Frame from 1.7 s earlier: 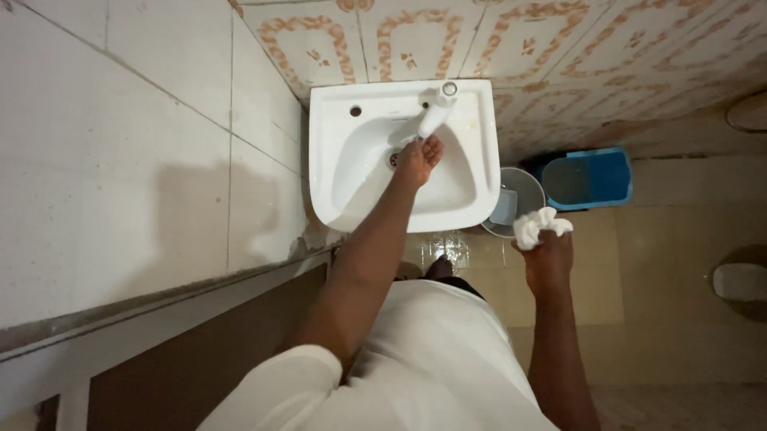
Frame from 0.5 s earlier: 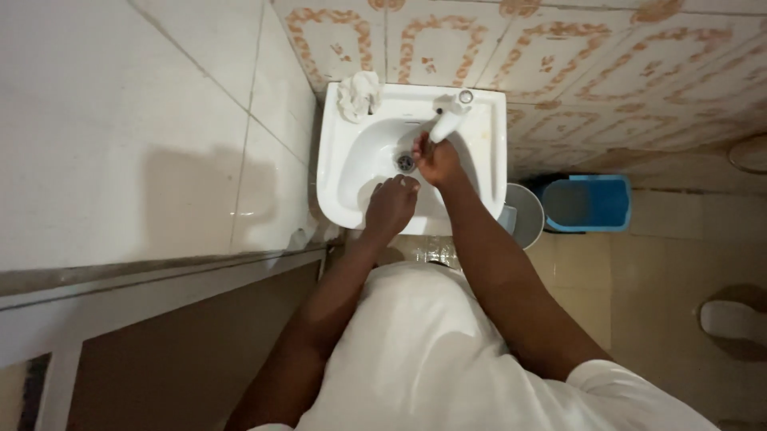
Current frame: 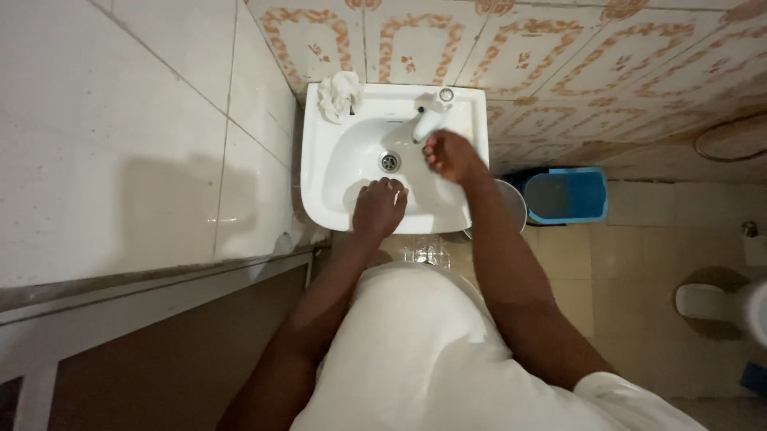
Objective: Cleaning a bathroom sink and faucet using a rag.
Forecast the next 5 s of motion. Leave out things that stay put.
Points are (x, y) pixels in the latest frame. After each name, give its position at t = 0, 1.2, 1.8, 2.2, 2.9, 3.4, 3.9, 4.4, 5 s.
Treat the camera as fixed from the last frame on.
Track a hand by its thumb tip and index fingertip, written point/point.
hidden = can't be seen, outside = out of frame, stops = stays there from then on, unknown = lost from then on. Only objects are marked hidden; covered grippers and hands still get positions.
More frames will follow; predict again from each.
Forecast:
left hand: (403, 192)/(397, 191) (368, 181)/(364, 181) (369, 177)/(365, 180) (368, 179)/(364, 181) stops
right hand: (435, 135)/(435, 144) (415, 128)/(412, 132) (432, 92)/(418, 101) (428, 129)/(420, 132) (396, 121)/(389, 119) (461, 84)/(461, 95) (422, 122)/(414, 123) (455, 101)/(446, 112) (463, 102)/(454, 114)

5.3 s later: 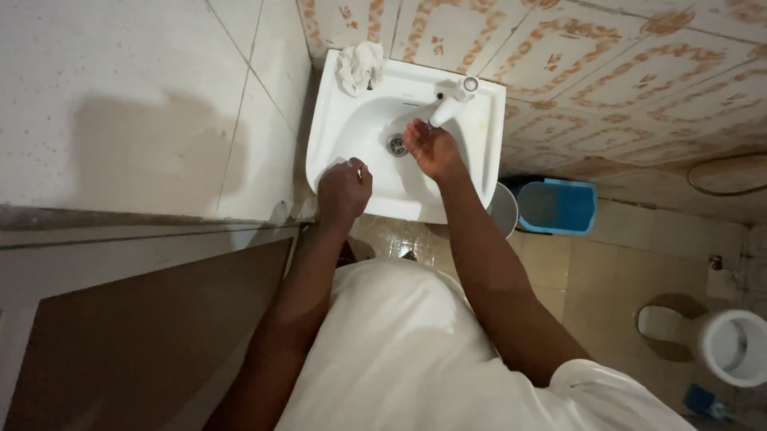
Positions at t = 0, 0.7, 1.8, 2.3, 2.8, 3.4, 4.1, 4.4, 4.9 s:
left hand: (366, 168)/(360, 170) (365, 166)/(358, 168) (361, 169)/(356, 171) (362, 168)/(356, 169) (366, 173)/(359, 174) (346, 174)/(354, 173) (369, 210)/(354, 184) (367, 216)/(344, 179) (336, 220)/(318, 193)
right hand: (431, 124)/(418, 125) (450, 126)/(447, 132) (456, 178)/(475, 139) (418, 163)/(435, 127) (434, 137)/(429, 133) (414, 164)/(403, 169) (397, 203)/(421, 199) (400, 175)/(420, 147) (445, 130)/(429, 129)

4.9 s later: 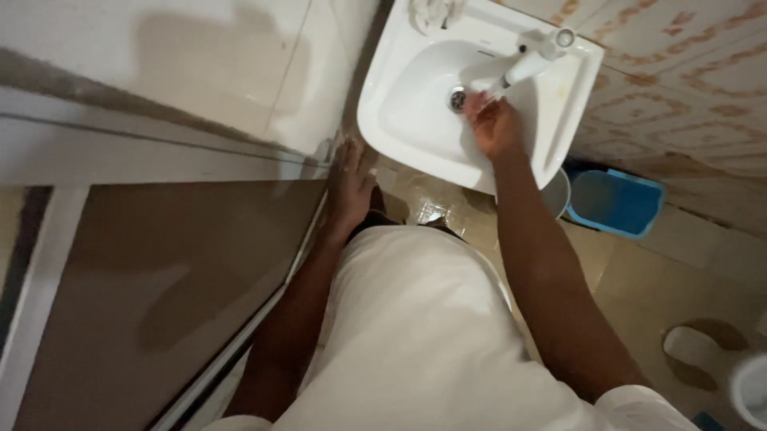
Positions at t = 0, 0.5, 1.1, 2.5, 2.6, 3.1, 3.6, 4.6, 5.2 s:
left hand: (373, 173)/(359, 142) (358, 152)/(372, 151) (367, 120)/(345, 118) (379, 70)/(388, 42) (376, 77)/(385, 48) (370, 141)/(369, 113) (411, 114)/(422, 109) (479, 95)/(482, 96) (470, 95)/(472, 95)
right hand: (503, 97)/(486, 93) (418, 78)/(403, 73) (417, 181)/(437, 153) (475, 122)/(466, 124) (481, 114)/(470, 117) (475, 95)/(472, 98) (464, 53)/(453, 59) (464, 161)/(466, 167) (465, 158)/(469, 172)

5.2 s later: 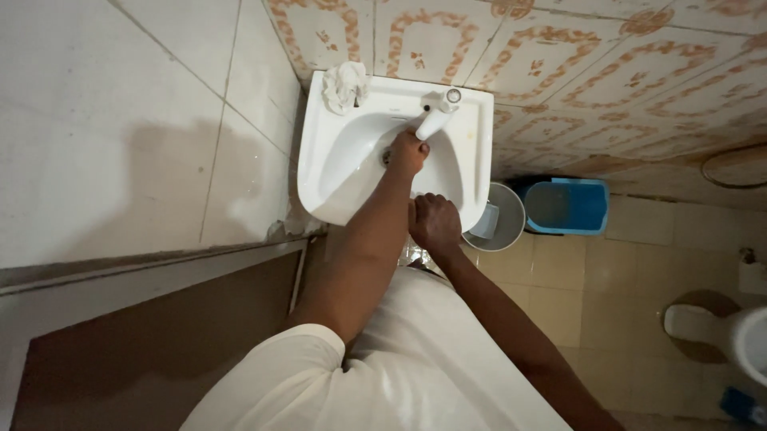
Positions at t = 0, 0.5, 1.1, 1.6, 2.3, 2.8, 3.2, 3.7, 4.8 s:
left hand: (416, 132)/(417, 133) (413, 131)/(422, 131) (350, 116)/(351, 120) (334, 200)/(332, 187) (350, 151)/(332, 98) (328, 180)/(300, 170) (329, 177)/(296, 163) (335, 161)/(298, 148) (324, 142)/(299, 112)
right hand: (411, 202)/(418, 213) (410, 206)/(417, 215) (410, 204)/(419, 214) (410, 203)/(420, 214) (411, 208)/(419, 216) (409, 199)/(419, 211) (336, 222)/(338, 189) (390, 245)/(415, 211) (429, 141)/(418, 140)

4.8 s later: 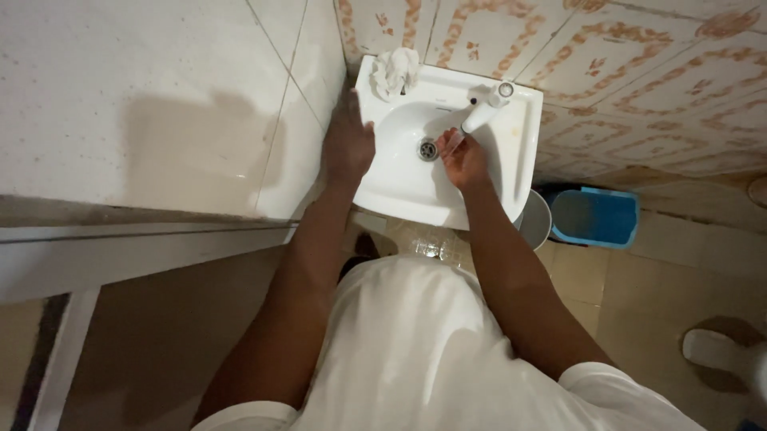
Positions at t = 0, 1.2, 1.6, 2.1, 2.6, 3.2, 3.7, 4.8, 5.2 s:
left hand: (368, 122)/(346, 91) (398, 170)/(371, 130) (409, 190)/(393, 158) (402, 191)/(391, 192) (440, 198)/(429, 160) (438, 135)/(441, 135) (438, 130)/(447, 132) (431, 121)/(439, 120) (466, 69)/(470, 71)
right hand: (465, 132)/(454, 130) (418, 124)/(405, 123) (471, 145)/(467, 152) (429, 162)/(413, 160) (457, 201)/(465, 200) (462, 198)/(466, 200) stops

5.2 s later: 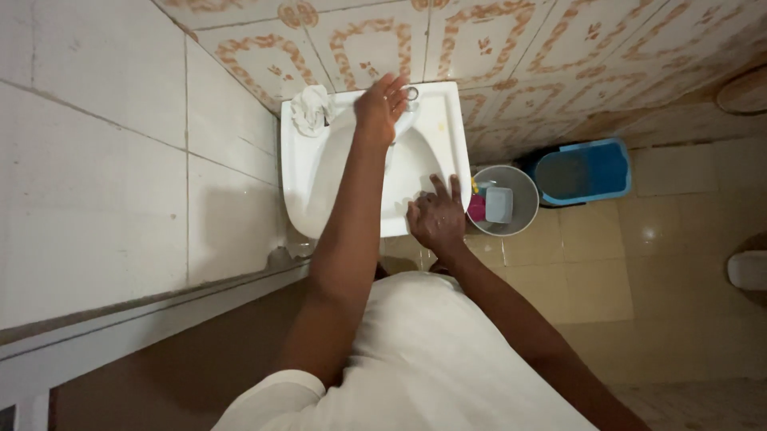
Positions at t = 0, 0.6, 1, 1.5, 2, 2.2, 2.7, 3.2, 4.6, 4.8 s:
white rag: (312, 109) (312, 109) (312, 109) (312, 109) (312, 109) (312, 109) (312, 109) (312, 109) (361, 153) (388, 168)
left hand: (384, 78)/(391, 77) (370, 138)/(388, 134) (377, 139)/(386, 138) (426, 95)/(429, 83) (378, 183)/(373, 169) (354, 197)/(350, 206) (349, 202)/(344, 217) (348, 201)/(343, 216) (333, 207)/(324, 190) (330, 208)/(327, 193)
right hand: (411, 205)/(420, 205) (409, 201)/(420, 201) (409, 200)/(419, 203) (411, 199)/(421, 203) (406, 193)/(416, 198) (397, 170)/(397, 165) (401, 132)/(391, 136) (441, 178)/(438, 180) (353, 162)/(362, 154) (381, 167)/(381, 155)

